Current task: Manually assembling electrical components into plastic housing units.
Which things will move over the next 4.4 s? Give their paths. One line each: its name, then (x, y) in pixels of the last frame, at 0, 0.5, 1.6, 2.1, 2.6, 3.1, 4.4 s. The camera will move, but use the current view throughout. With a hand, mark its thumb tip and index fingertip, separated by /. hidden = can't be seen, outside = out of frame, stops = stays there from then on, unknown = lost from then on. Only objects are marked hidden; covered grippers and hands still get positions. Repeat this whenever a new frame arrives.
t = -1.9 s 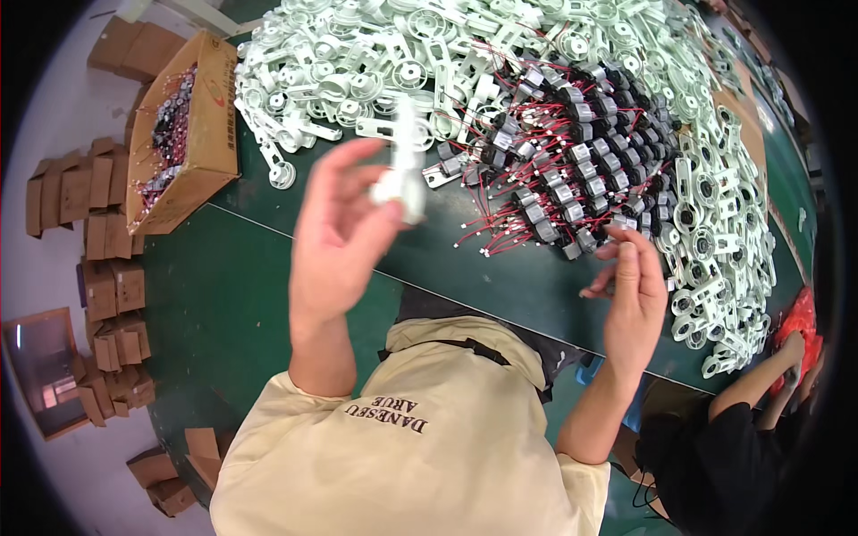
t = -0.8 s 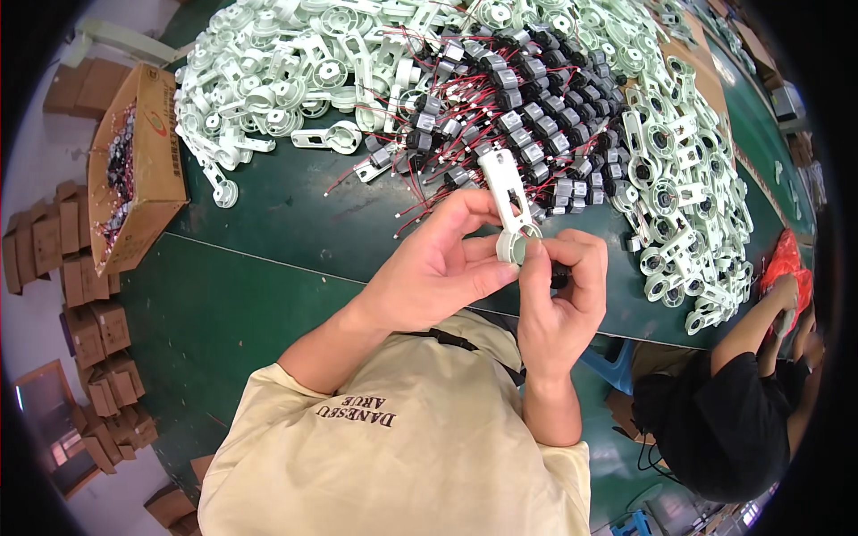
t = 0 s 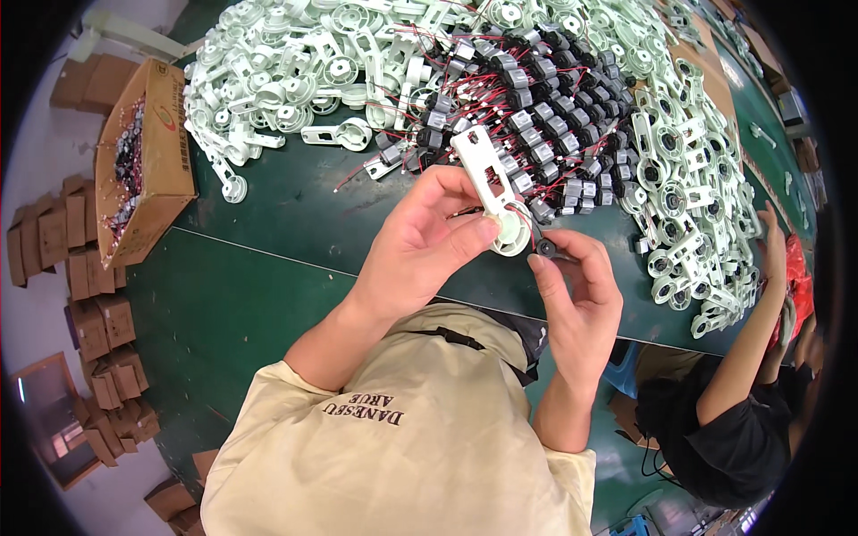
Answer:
pale green plastic housing: (491, 192) (521, 218) (508, 220) (511, 224) (521, 226) (528, 231) (529, 217)
small motor with red wires: (546, 249) (539, 255) (507, 257) (510, 261) (520, 259) (533, 259) (528, 255)
left hand: (488, 227)/(488, 186) (509, 262)/(521, 228) (508, 270)/(519, 234) (512, 280)/(526, 233) (508, 276)/(521, 231) (513, 279)/(525, 240) (510, 258)/(517, 225)
right hand: (536, 263)/(555, 235) (527, 273)/(541, 247) (522, 275)/(533, 255) (525, 275)/(538, 253) (538, 267)/(541, 248) (529, 267)/(544, 241) (531, 263)/(538, 227)

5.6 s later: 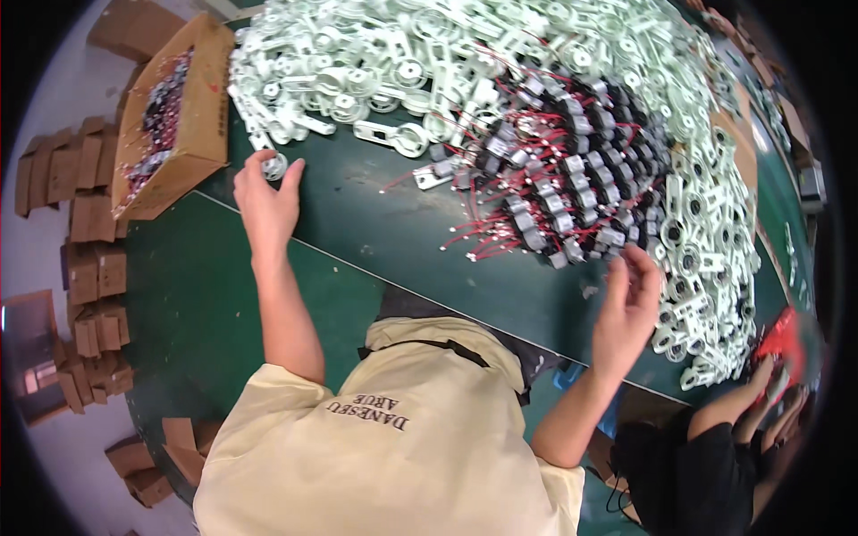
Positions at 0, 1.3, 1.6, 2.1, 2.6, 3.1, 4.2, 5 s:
pale green plastic housing: (267, 154) (562, 226) (585, 241) (589, 257) (580, 258) (568, 232) (565, 266) (595, 274)
small motor with red wires: hidden (617, 300) (589, 314) (587, 319) (581, 320) (568, 303) (541, 289) (558, 293)
left hand: (297, 164)/(271, 155) (517, 245)/(542, 217) (542, 280)/(554, 233) (543, 290)/(555, 252) (554, 287)/(560, 260) (534, 246)/(538, 217) (543, 306)/(560, 265) (542, 297)/(549, 266)
right hand: (620, 262)/(628, 249) (645, 268)/(649, 240) (568, 270)/(577, 269) (565, 278)/(575, 274) (564, 284)/(574, 275) (550, 311)/(574, 290) (557, 305)/(567, 287) (562, 291)/(574, 271)

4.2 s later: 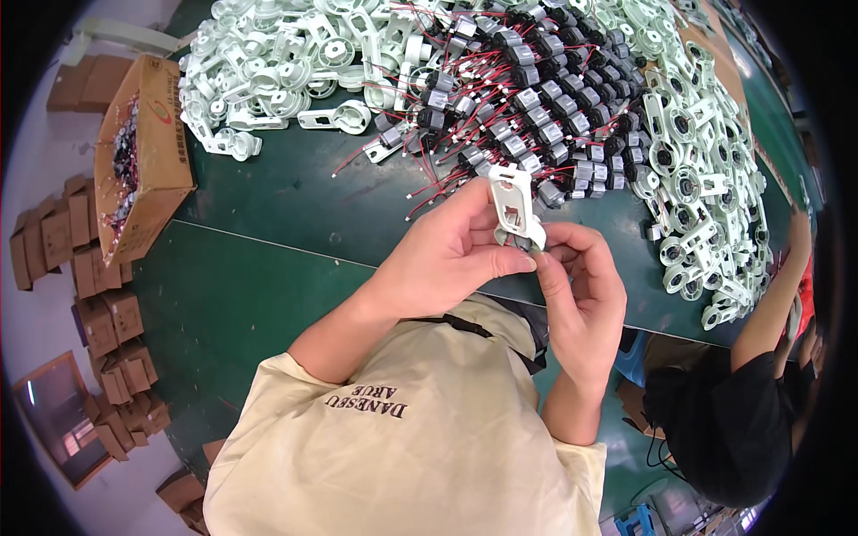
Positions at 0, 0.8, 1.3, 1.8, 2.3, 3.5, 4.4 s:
pale green plastic housing: (515, 209) (546, 207) (548, 215) (562, 224) (724, 172) hidden hidden
small motor with red wires: (517, 241) (538, 242) (527, 244) (548, 258) (724, 178) hidden hidden
pale green plastic housing: hidden hidden hidden hidden hidden (254, 147) (538, 170)
small motor with red wires: hidden hidden hidden hidden hidden (551, 182) (594, 254)
left hand: (522, 260)/(533, 211) (521, 250)/(523, 215) (523, 258)/(527, 223) (555, 270)/(535, 242) (388, 170)/(378, 140) (260, 163)/(247, 157) (525, 201)/(532, 170)
right hand: (539, 256)/(546, 234) (542, 239)/(552, 215) (539, 236)/(545, 215) (551, 260)/(560, 232) (728, 204)/(732, 190) (556, 184)/(558, 168) (556, 218)/(566, 217)

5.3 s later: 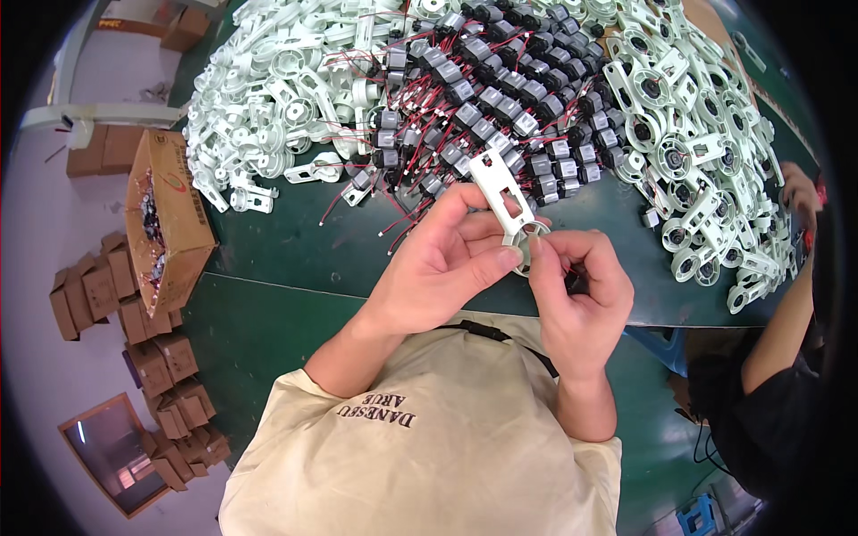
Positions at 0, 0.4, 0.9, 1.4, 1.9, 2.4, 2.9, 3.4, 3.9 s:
pale green plastic housing: (508, 209) (508, 213) (506, 215) (465, 188) (492, 211) (525, 229) (521, 206) (482, 263) (431, 259)
small motor with red wires: (575, 281) (570, 287) (570, 288) (545, 290) (536, 251) (534, 254) (521, 253) (485, 277) (453, 297)
left hand: (508, 255)/(514, 204) (503, 260)/(511, 206) (507, 267)/(510, 221) (469, 220)/(466, 192) (489, 243)/(479, 179) (502, 266)/(512, 232) (497, 249)/(513, 219) (486, 292)/(498, 257) (442, 282)/(449, 235)
right hand: (537, 247)/(547, 251) (532, 252)/(545, 251) (529, 254)/(540, 251) (524, 302)/(531, 266) (529, 269)/(546, 233) (526, 271)/(541, 244) (516, 269)/(536, 249) (502, 311)/(507, 292) (462, 302)/(471, 282)

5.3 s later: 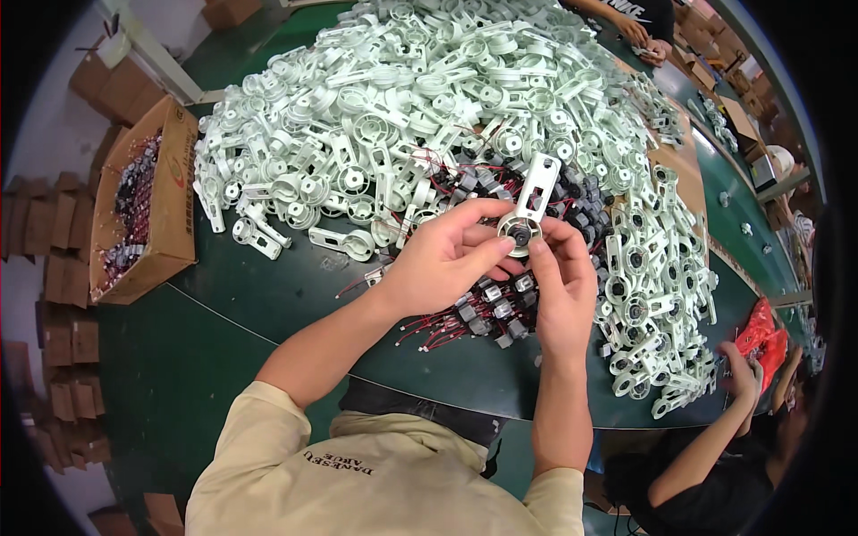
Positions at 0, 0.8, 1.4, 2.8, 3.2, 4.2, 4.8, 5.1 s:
pale green plastic housing: (530, 205) (540, 236) (530, 226) hidden hidden hidden hidden hidden
small motor with red wires: (517, 233) (522, 262) (522, 259) hidden hidden hidden hidden hidden
pale green plastic housing: (343, 243) (343, 243) (343, 243) (343, 243) (339, 247) (515, 214) (524, 231) (529, 235)
small motor with red wires: hidden hidden hidden (560, 282) (588, 281) (591, 287) (567, 285) (560, 294)
left hand: (504, 244)/(514, 210) (512, 277)/(522, 242) (512, 269)/(512, 236) (312, 253)/(304, 241) (350, 266)/(351, 229) (479, 208)/(501, 196) (508, 267)/(521, 224) (512, 269)/(521, 230)
right hand: (537, 242)/(536, 224) (533, 262)/(535, 237) (526, 263)/(529, 236) (569, 283)/(565, 268) (594, 274)/(598, 268) (621, 251)/(624, 241) (540, 260)/(542, 256) (535, 261)/(544, 259)

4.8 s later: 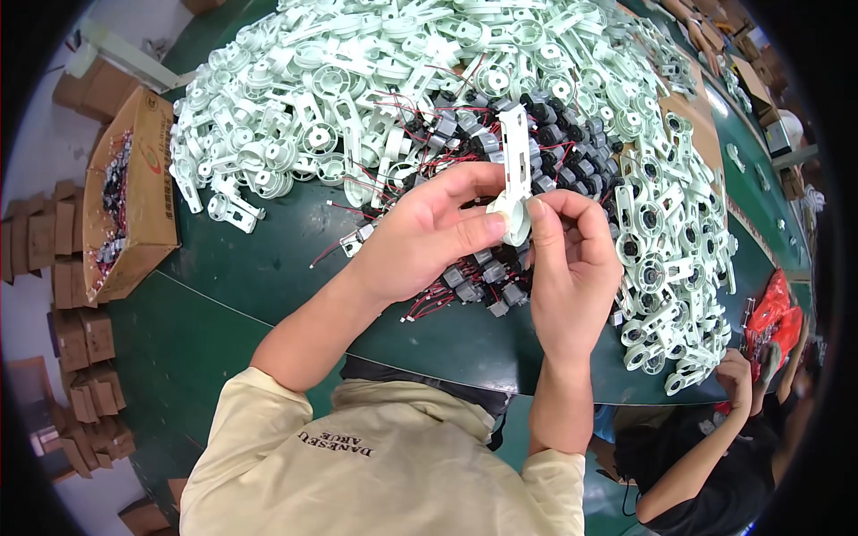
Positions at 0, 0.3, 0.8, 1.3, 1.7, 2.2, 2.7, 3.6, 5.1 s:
pale green plastic housing: (513, 177) (519, 180) (506, 177) (463, 149) (508, 177) (506, 163) (479, 173) (508, 166) (697, 191)
small motor with red wires: (568, 241) (561, 252) (552, 256) (545, 221) (536, 210) (520, 208) (488, 208) (513, 205) (688, 210)
left hand: (494, 219)/(509, 169) (499, 222)/(509, 175) (508, 227)/(513, 188) (470, 179)/(468, 145) (497, 220)/(508, 174) (498, 213)/(512, 180) (493, 221)/(507, 180) (498, 218)/(510, 178) (361, 112)/(365, 104)
right hand: (534, 210)/(537, 206) (528, 212)/(540, 209) (522, 213)/(530, 209) (524, 233)/(538, 207) (526, 224)/(543, 194) (514, 229)/(529, 205) (517, 217)/(525, 198) (520, 210)/(533, 186) (692, 209)/(698, 208)

